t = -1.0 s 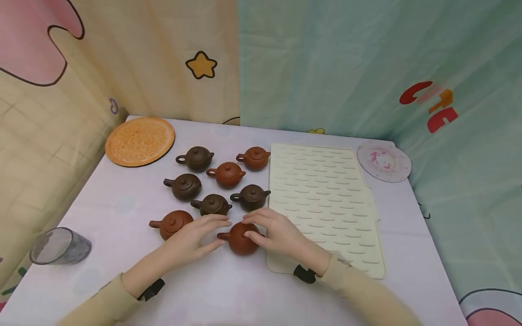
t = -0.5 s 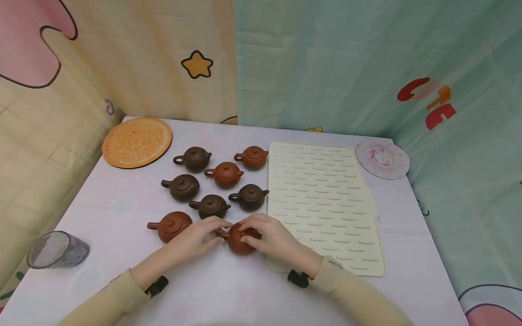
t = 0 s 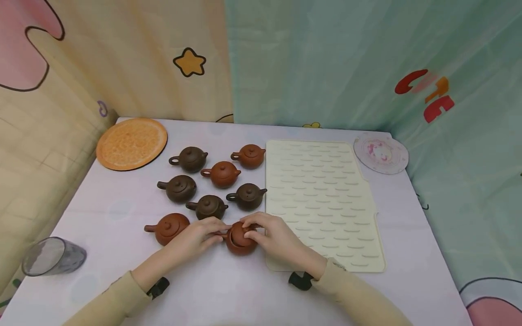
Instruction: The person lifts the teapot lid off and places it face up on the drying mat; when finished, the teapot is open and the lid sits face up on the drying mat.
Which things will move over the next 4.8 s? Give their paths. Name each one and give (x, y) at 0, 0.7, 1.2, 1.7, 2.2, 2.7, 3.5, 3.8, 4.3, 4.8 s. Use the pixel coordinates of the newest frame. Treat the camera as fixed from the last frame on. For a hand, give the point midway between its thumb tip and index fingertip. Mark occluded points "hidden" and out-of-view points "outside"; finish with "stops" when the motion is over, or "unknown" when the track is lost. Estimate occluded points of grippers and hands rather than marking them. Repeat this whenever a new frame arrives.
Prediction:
red-brown clay teapot lid: (241, 234) (291, 218) (294, 221) (291, 227) stops
dark brown clay teapot lid: (249, 192) (249, 192) (249, 192) (249, 192) (249, 192) (249, 192) (248, 192) (249, 191) (255, 184) (288, 178)
left hand: (224, 236) (224, 235) (224, 235) (224, 234) (225, 231) (230, 186) (233, 194) stops
right hand: (242, 233) (290, 213) (292, 216) (291, 221) (293, 216) (264, 186) (244, 192) (245, 192) (255, 179) (289, 174)

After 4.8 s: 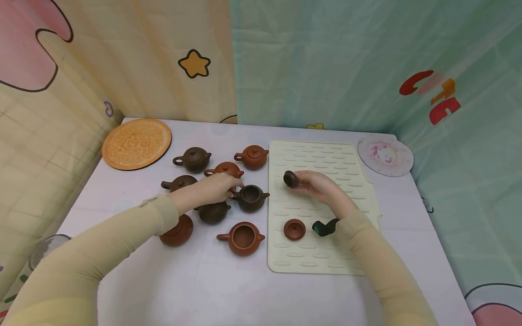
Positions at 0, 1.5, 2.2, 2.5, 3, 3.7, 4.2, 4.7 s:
small red-brown clay teapot lid: (254, 151) (254, 151) (254, 151) (254, 151) (254, 153) (290, 145) (298, 158) (289, 165)
left hand: (236, 193) (237, 188) (236, 153) stops
right hand: (292, 175) (293, 183) (261, 143) (253, 148) (251, 152) (291, 140) (296, 152) (290, 159)

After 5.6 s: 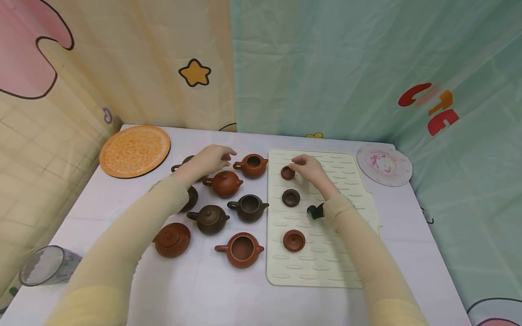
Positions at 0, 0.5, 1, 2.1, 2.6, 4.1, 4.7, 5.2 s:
red-brown clay teapot lid: (225, 179) (225, 179) (225, 179) (290, 158) (315, 167) (311, 175) stops
left hand: (230, 159) (206, 174) (209, 177) (209, 177) (208, 177) (207, 173) (195, 203) (195, 212)
right hand: (289, 162) (241, 162) (219, 177) (290, 153) (316, 161) (318, 168) (279, 168) (212, 202)

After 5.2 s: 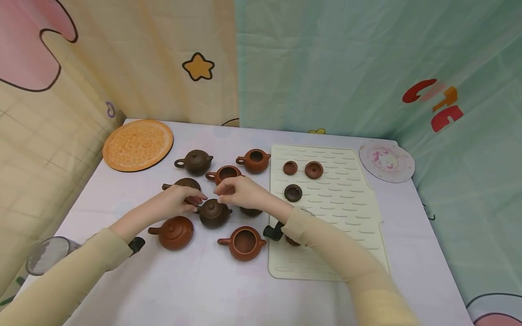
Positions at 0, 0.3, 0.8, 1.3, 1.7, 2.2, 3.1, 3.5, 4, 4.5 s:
dark brown clay teapot lid: (212, 208) (212, 209) (212, 207) (240, 195) (308, 185) (321, 193) stops
left hand: (198, 206) (198, 207) (197, 208) (198, 208) (198, 208) (197, 208) (198, 208) (192, 203) (167, 226) (166, 232)
right hand: (215, 197) (206, 205) (206, 209) (239, 191) (311, 180) (322, 188) (319, 188) (320, 180) (240, 186) (170, 227)

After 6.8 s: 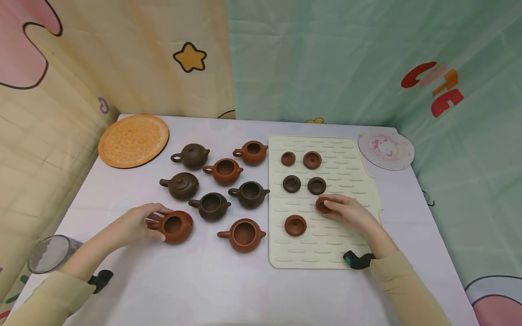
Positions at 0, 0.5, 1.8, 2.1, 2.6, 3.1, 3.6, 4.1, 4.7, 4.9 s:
small dark brown clay teapot lid: (181, 181) (181, 181) (181, 181) (181, 181) (180, 181) (181, 182) (234, 161) (325, 151) (335, 160) (335, 159)
left hand: (166, 229) (166, 229) (176, 183) stops
right hand: (322, 201) (315, 206) (216, 169) (179, 174) (174, 183) (176, 180) (236, 158) (326, 144) (335, 152) (334, 152)

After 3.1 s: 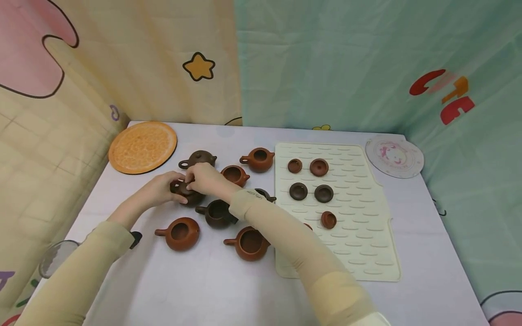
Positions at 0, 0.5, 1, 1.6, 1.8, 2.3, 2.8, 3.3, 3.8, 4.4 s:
small dark brown clay teapot lid: (188, 187) (241, 167) (332, 158) (342, 167) stops
left hand: (184, 191) (186, 191) (186, 191) (186, 191) (186, 191) (186, 190) (187, 190) (188, 186) (186, 160) (197, 160)
right hand: (184, 186) (242, 165) (333, 151) (342, 159) (341, 159) (345, 161) (344, 161) (344, 160) (311, 135) (209, 142)

